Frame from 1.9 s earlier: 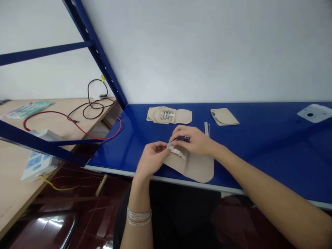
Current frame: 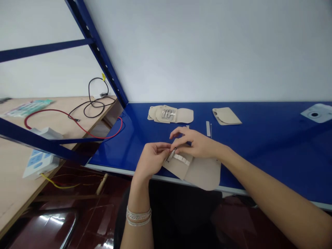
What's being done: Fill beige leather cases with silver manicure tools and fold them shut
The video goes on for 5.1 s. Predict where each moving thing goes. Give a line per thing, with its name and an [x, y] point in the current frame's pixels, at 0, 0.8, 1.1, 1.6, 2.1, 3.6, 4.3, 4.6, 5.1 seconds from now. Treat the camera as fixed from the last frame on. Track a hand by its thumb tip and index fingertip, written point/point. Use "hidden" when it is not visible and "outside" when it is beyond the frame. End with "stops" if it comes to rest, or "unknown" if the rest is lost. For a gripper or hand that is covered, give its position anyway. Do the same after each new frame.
beige leather manicure case: [190, 167] [189, 160] [188, 160] [188, 161] [188, 157] [186, 161] [188, 162] stops
silver nail clipper: [171, 156] [169, 152] [169, 152] [169, 151] [169, 148] [167, 147] [169, 147] [170, 148] [168, 151]
silver nail clipper: hidden [185, 133] [184, 132] [182, 135] [182, 133] [172, 144] [174, 146] stops
right hand: [176, 151]/[171, 151] [185, 130]/[184, 124] [182, 136]/[182, 129] [181, 138]/[180, 133] [182, 135]/[183, 133] [176, 146]/[172, 145] [177, 147]/[173, 149] [177, 148]/[174, 150] [182, 142]/[177, 142]

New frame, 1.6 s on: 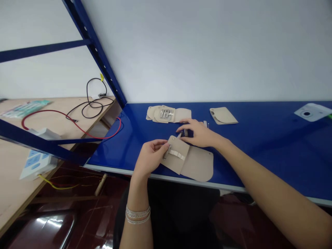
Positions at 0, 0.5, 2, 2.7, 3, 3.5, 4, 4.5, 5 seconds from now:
beige leather manicure case: [186, 160] [185, 156] [184, 160] [186, 161] [186, 161] [186, 159] [186, 164] [186, 149] [185, 140]
silver nail clipper: [167, 151] [167, 148] [166, 146] [168, 147] [168, 147] [167, 151] [166, 155] [166, 148] [167, 143]
silver nail clipper: [180, 135] [180, 133] [170, 144] [172, 145] [173, 145] [175, 146] [170, 154] [170, 149] [172, 143]
silver nail clipper: [186, 133] hidden hidden hidden hidden hidden hidden [187, 128] [185, 122]
left hand: [172, 143]/[171, 143] [174, 148]/[172, 142] [174, 149]/[172, 142] [175, 150]/[173, 141] [174, 151]/[173, 141] [173, 146]/[173, 140] [173, 148]/[174, 142] [178, 147]/[174, 140] [180, 142]/[170, 135]
right hand: [180, 138]/[178, 133] [180, 135]/[180, 133] [174, 145]/[171, 145] [175, 147]/[172, 148] [175, 147]/[172, 149] [180, 141]/[175, 141] [174, 150]/[171, 152] [185, 129]/[188, 127] [182, 126]/[183, 120]

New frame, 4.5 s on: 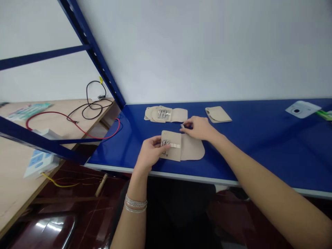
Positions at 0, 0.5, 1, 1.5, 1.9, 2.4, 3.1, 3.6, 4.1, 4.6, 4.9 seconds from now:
beige leather manicure case: [182, 146] [181, 138] [180, 141] [180, 142] [180, 143] [180, 144] [182, 146] stops
silver nail clipper: [163, 146] [164, 141] [165, 139] [164, 139] [164, 139] [164, 140] [166, 142] [165, 142] stops
silver nail clipper: [167, 147] [168, 141] [168, 138] [167, 138] [167, 138] [167, 139] [169, 141] [168, 142] [168, 142] [169, 145] [168, 145]
silver nail clipper: [183, 127] [179, 120] [175, 124] [171, 129] [171, 130] [171, 131] [172, 135] [173, 134] [173, 134] [173, 135] [173, 145]
left hand: [174, 144]/[170, 138] [176, 139]/[167, 133] [175, 139]/[167, 132] [173, 141]/[167, 133] [174, 140]/[167, 133] [174, 141]/[167, 133] [176, 144]/[169, 135] [175, 146]/[168, 135] [175, 146]/[168, 135] [176, 145]/[170, 134] [175, 143]/[170, 133]
right hand: [182, 128]/[184, 126] [178, 124]/[178, 119] [172, 131]/[175, 124] [170, 135]/[170, 125] [170, 135]/[170, 124] [168, 136]/[170, 126] [174, 140]/[168, 128] [173, 140]/[171, 129] [172, 139]/[172, 129] [171, 132]/[171, 129] [172, 145]/[172, 139]

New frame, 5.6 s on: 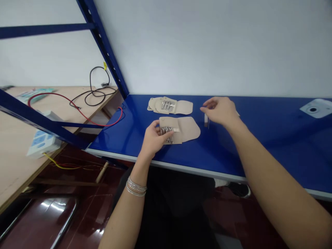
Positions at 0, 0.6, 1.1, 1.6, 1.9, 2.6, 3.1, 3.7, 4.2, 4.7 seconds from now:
beige leather manicure case: [179, 130] [178, 129] [179, 130] [179, 130] [179, 129] [179, 129] [180, 130] [182, 134] [181, 137] [178, 131]
flat silver nail file: [206, 120] [201, 122] [200, 122] [198, 124] [198, 122] [196, 122] [183, 118] [177, 126] [175, 133] [170, 132]
right hand: [202, 109]/[204, 108] [200, 119]/[200, 113] [197, 121]/[196, 116] [195, 121]/[197, 120] [194, 119]/[199, 121] [196, 123]/[193, 121] [185, 111]/[186, 108] [176, 125]/[175, 122] [173, 129]/[172, 126] [210, 119]/[210, 120]

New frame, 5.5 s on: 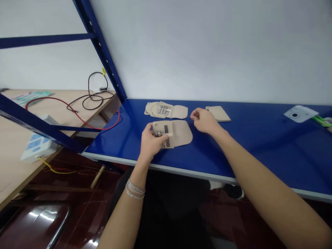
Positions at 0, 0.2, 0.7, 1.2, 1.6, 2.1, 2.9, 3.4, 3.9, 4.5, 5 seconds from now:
beige leather manicure case: [173, 133] [173, 134] [175, 135] [174, 136] [175, 136] [173, 134] [175, 138] [177, 139] [177, 137] [176, 137] [172, 133]
silver nail clipper: [156, 134] [157, 135] [158, 135] [158, 135] [158, 135] [157, 139] [158, 142] [159, 143] [159, 139] [158, 137] [156, 136]
silver nail clipper: [159, 135] [160, 135] [162, 135] [162, 135] [162, 135] [160, 139] [161, 142] [162, 143] [163, 139] [161, 137] [159, 136]
thin silver manicure pick: [191, 118] [180, 115] [175, 122] [172, 132] [173, 135] [171, 136] [172, 139] [173, 141] [174, 138] [173, 137] hidden
left hand: [168, 135]/[161, 127] [169, 135]/[161, 127] [170, 137]/[163, 127] [171, 136]/[163, 126] [171, 135]/[163, 127] [168, 133]/[162, 127] [169, 136]/[165, 128] [171, 136]/[167, 130] [173, 132]/[168, 127] [176, 139]/[164, 126] [172, 135]/[162, 126]
right hand: [192, 119]/[189, 117] [181, 116]/[180, 114] [174, 119]/[177, 118] [170, 132]/[172, 127] [169, 132]/[170, 128] [175, 124]/[175, 119] [174, 126]/[174, 127] [175, 126]/[175, 128] [175, 122]/[175, 125] [174, 124]/[174, 124] [180, 108]/[172, 117]

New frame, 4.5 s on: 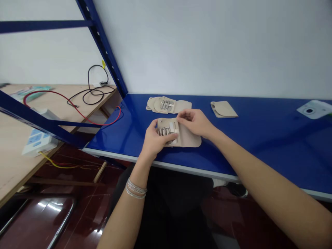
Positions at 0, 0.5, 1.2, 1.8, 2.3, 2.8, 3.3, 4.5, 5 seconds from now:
beige leather manicure case: [179, 133] [175, 129] [174, 138] [175, 142] [175, 143] [176, 144] [177, 145] [176, 130] [176, 130]
left hand: [179, 135]/[167, 122] [175, 132]/[165, 122] [167, 128]/[167, 129] [172, 127]/[171, 131] [171, 126]/[171, 129] [173, 127]/[170, 132] [175, 128]/[173, 131] [172, 127]/[167, 122] [171, 127]/[167, 122]
right hand: [177, 120]/[178, 120] [185, 103]/[175, 113] [175, 122]/[175, 121] [173, 127]/[173, 128] [172, 127]/[172, 127] [173, 128]/[172, 129] [172, 129]/[173, 131] [172, 126]/[172, 118] [171, 126]/[172, 118]

